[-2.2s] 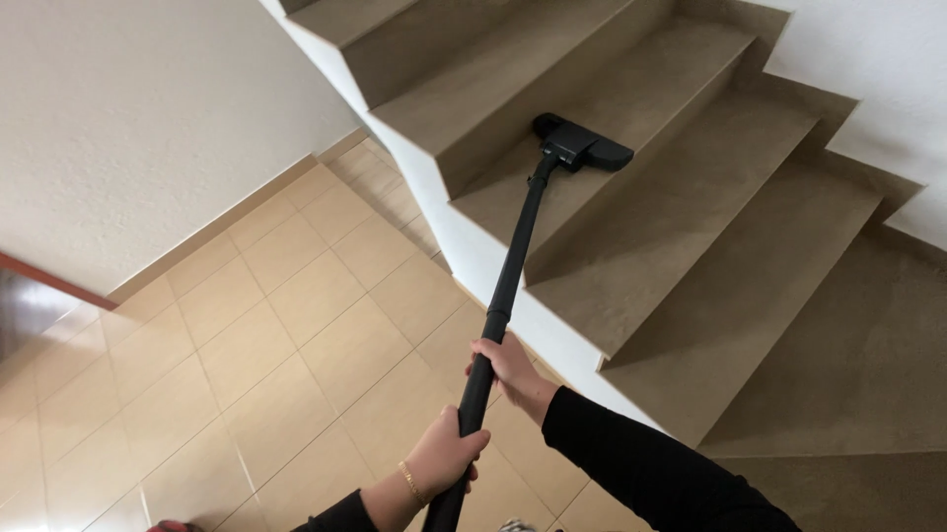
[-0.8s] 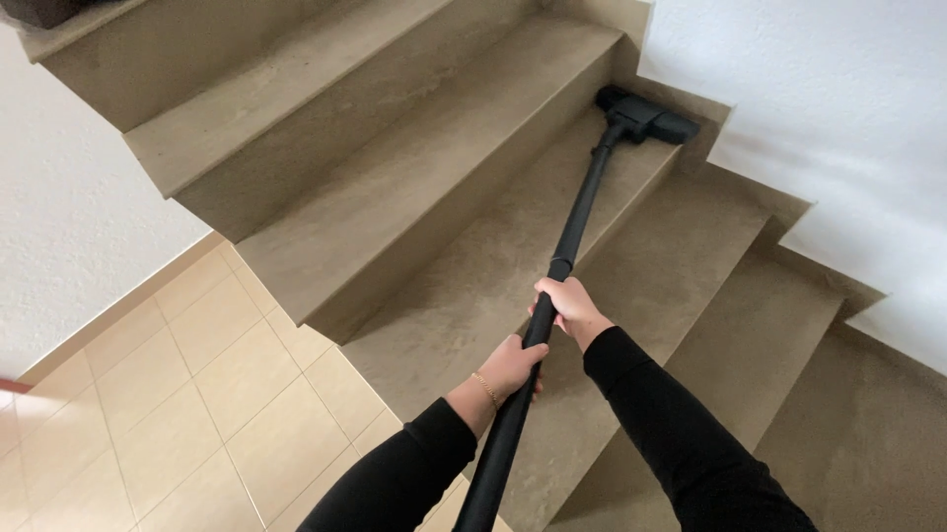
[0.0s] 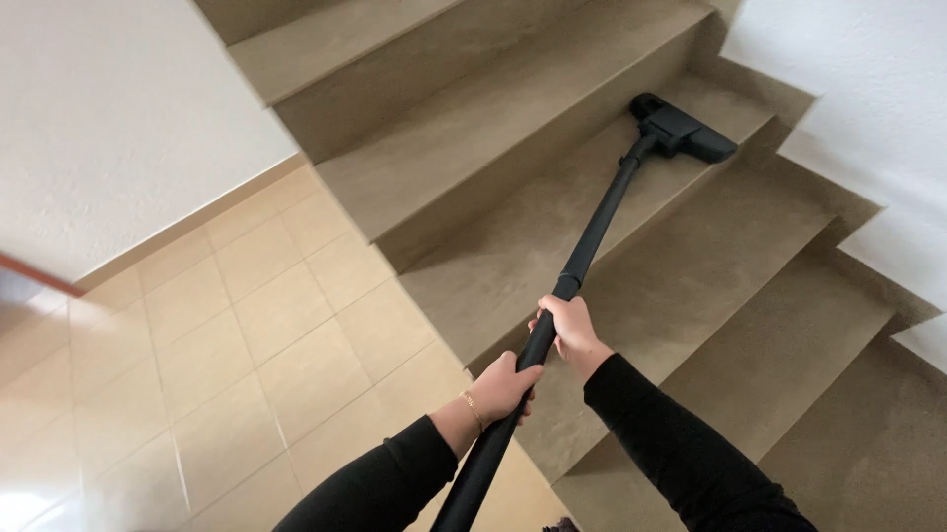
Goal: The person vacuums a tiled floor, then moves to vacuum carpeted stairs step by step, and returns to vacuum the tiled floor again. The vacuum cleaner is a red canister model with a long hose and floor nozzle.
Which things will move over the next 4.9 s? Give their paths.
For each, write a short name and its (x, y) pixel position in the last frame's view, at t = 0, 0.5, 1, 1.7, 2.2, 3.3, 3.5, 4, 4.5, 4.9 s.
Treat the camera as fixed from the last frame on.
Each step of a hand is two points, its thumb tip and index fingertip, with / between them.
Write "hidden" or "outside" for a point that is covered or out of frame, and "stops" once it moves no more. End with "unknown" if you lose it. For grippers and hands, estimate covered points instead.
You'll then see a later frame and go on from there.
black vacuum wand with floor nozzle and hose: (573, 275) (406, 424) outside outside (77, 496) (290, 208) (321, 183) (426, 114) (511, 73) (525, 85)
left hand: (543, 369)/(530, 378) outside outside outside outside (142, 349)/(102, 368) (203, 289)/(172, 306) (362, 186)/(328, 205) (472, 138)/(438, 148) (488, 156)/(459, 162)
right hand: (537, 306)/(550, 305) (369, 465)/(385, 461) outside outside (63, 489)/(81, 491) (271, 211)/(272, 225) (320, 174)/(320, 188) (430, 101)/(439, 115) (519, 55)/(518, 71) (537, 64)/(533, 81)

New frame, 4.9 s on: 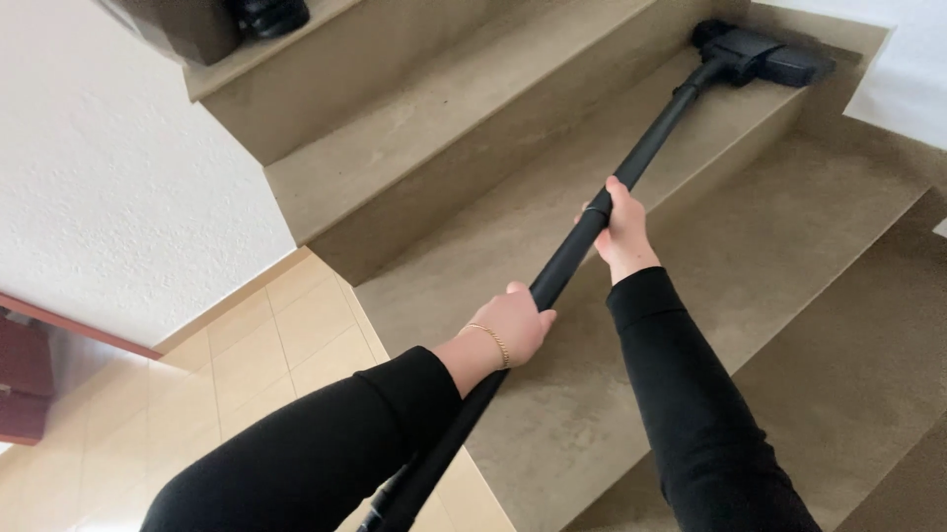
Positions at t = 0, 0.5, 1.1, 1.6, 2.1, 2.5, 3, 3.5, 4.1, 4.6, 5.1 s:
black vacuum wand with floor nozzle and hose: (596, 213) (516, 289) (278, 502) outside outside outside outside outside outside (2, 341) (160, 238)
left hand: (554, 318)/(517, 319) (458, 420)/(425, 421) outside outside outside outside outside outside outside outside outside
right hand: (609, 177)/(604, 194) (531, 250)/(532, 264) (297, 457)/(301, 488) outside outside outside outside outside outside (33, 298)/(48, 311) (192, 197)/(201, 217)

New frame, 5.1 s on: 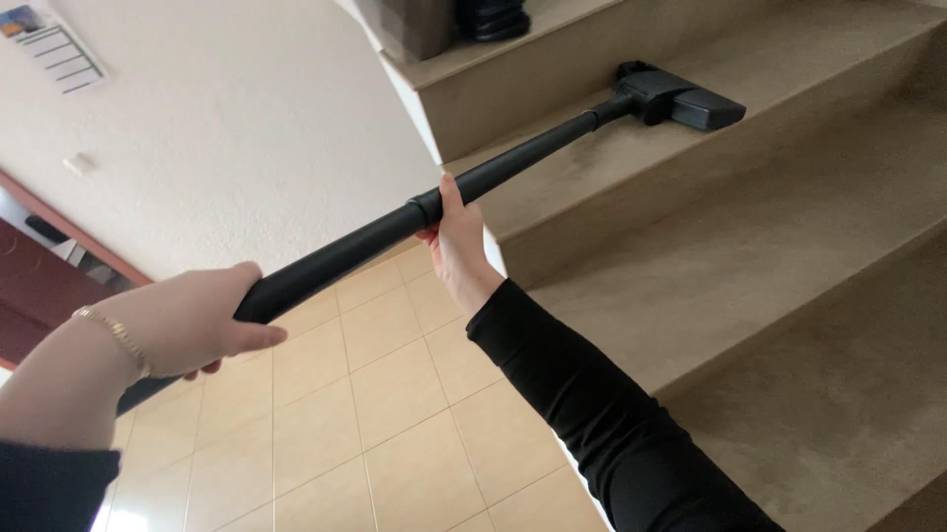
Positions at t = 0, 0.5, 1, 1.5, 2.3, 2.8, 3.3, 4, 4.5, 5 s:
black vacuum wand with floor nozzle and hose: (429, 207) (549, 153) (638, 111) (690, 105) (748, 82) (742, 99) (609, 158) (408, 254) (235, 355) (94, 447)
left hand: (283, 336)/(250, 323) (453, 252)/(422, 244) (575, 181)/(535, 179) (642, 172)/(600, 173) (695, 165)/(651, 156) (696, 186)/(661, 182) (535, 269)/(504, 255) (276, 393)/(260, 370) outside outside
right hand: (447, 175)/(439, 196) (558, 126)/(551, 149) (650, 87)/(641, 109) (700, 79)/(693, 98) (758, 58)/(740, 78) (753, 68)/(736, 87) (622, 135)/(610, 154) (435, 221)/(434, 238) (251, 324)/(257, 336) (80, 424)/(97, 432)

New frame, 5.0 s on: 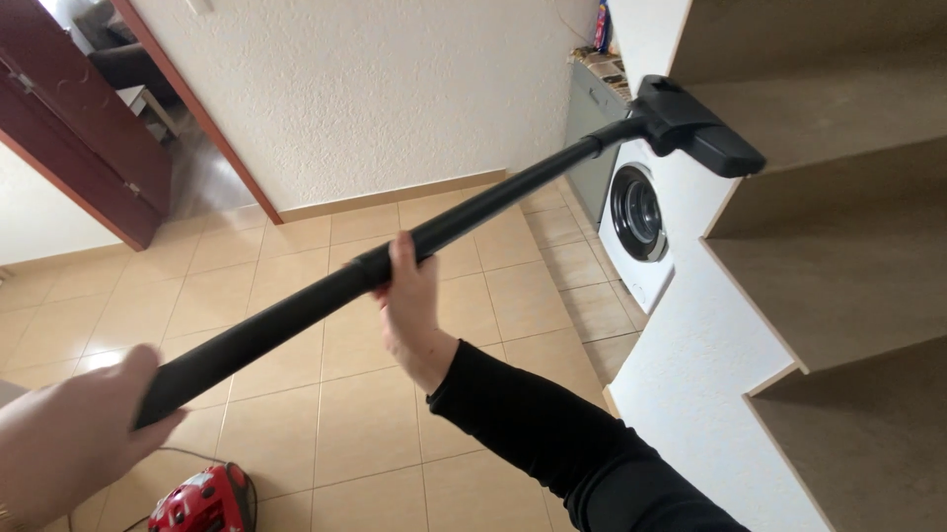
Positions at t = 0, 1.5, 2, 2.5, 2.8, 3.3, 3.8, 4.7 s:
black vacuum wand with floor nozzle and hose: (382, 263) (397, 434) (384, 453) (412, 454) (403, 447) (410, 474) (394, 425) (463, 508)
left hand: (181, 414)/(142, 397) (433, 503)/(427, 505) (424, 489)/(412, 500) (446, 483)/(439, 497) (432, 495)/(452, 518) outside (431, 491)/(422, 485) outside
right hand: (402, 234)/(399, 248) outside outside outside outside outside (420, 519)/(423, 521) outside

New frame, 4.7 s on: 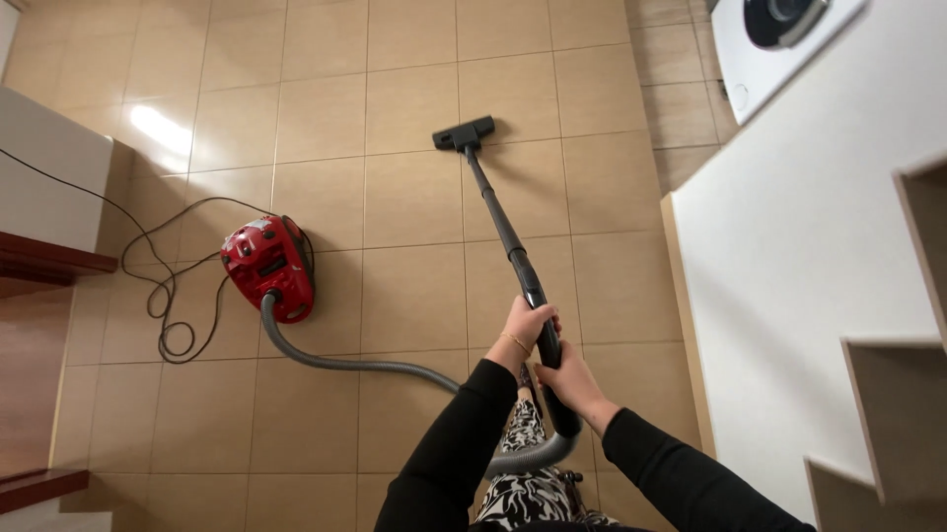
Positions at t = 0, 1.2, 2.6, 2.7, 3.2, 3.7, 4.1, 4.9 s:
black vacuum wand with floor nozzle and hose: (513, 248) (523, 513) (562, 289) (565, 324) (560, 488) outside (592, 488) (591, 266)
left hand: (558, 312)/(544, 304) outside (595, 381)/(573, 373) (600, 420)/(584, 409) outside outside outside (602, 337)/(576, 331)
right hand: (535, 366)/(546, 358) outside (560, 400)/(570, 388) (565, 445)/(575, 430) outside outside outside (569, 362)/(581, 356)

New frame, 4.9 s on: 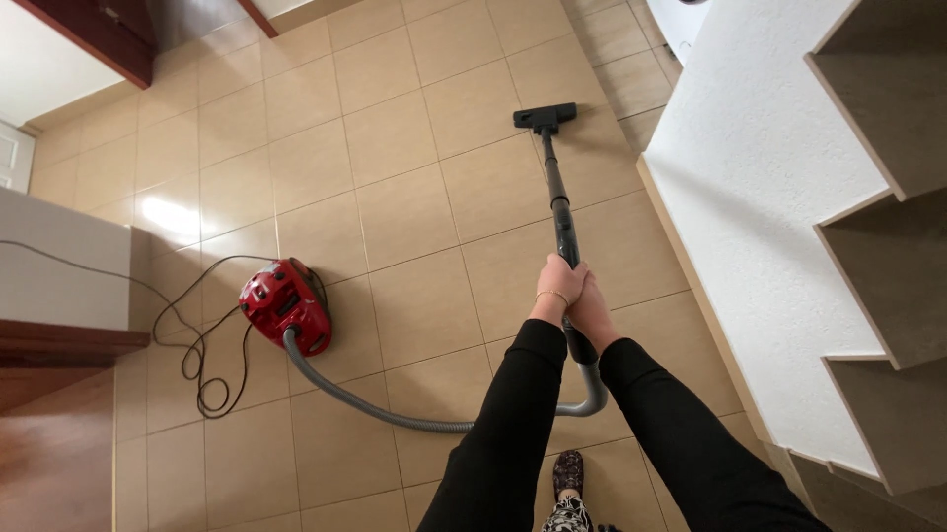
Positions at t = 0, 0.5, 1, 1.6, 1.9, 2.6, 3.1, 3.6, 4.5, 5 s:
black vacuum wand with floor nozzle and hose: (559, 201) (618, 280) (735, 463) (772, 489) (720, 368) (654, 193) (630, 98) (608, 180) (562, 355) (460, 244)
left hand: (585, 264)/(563, 268) (671, 360)/(642, 355) outside outside (785, 498)/(744, 476) (707, 273)/(679, 275) (680, 154)/(652, 170) (692, 245)/(668, 253) (693, 447)/(659, 448) (535, 289)/(524, 295)
right hand: (558, 290)/(570, 286) (643, 390)/(662, 376) outside outside (742, 525)/(747, 509) (689, 310)/(692, 294) (665, 185)/(671, 171) (689, 292)/(684, 274) (691, 496)/(677, 459) (543, 332)/(533, 313)

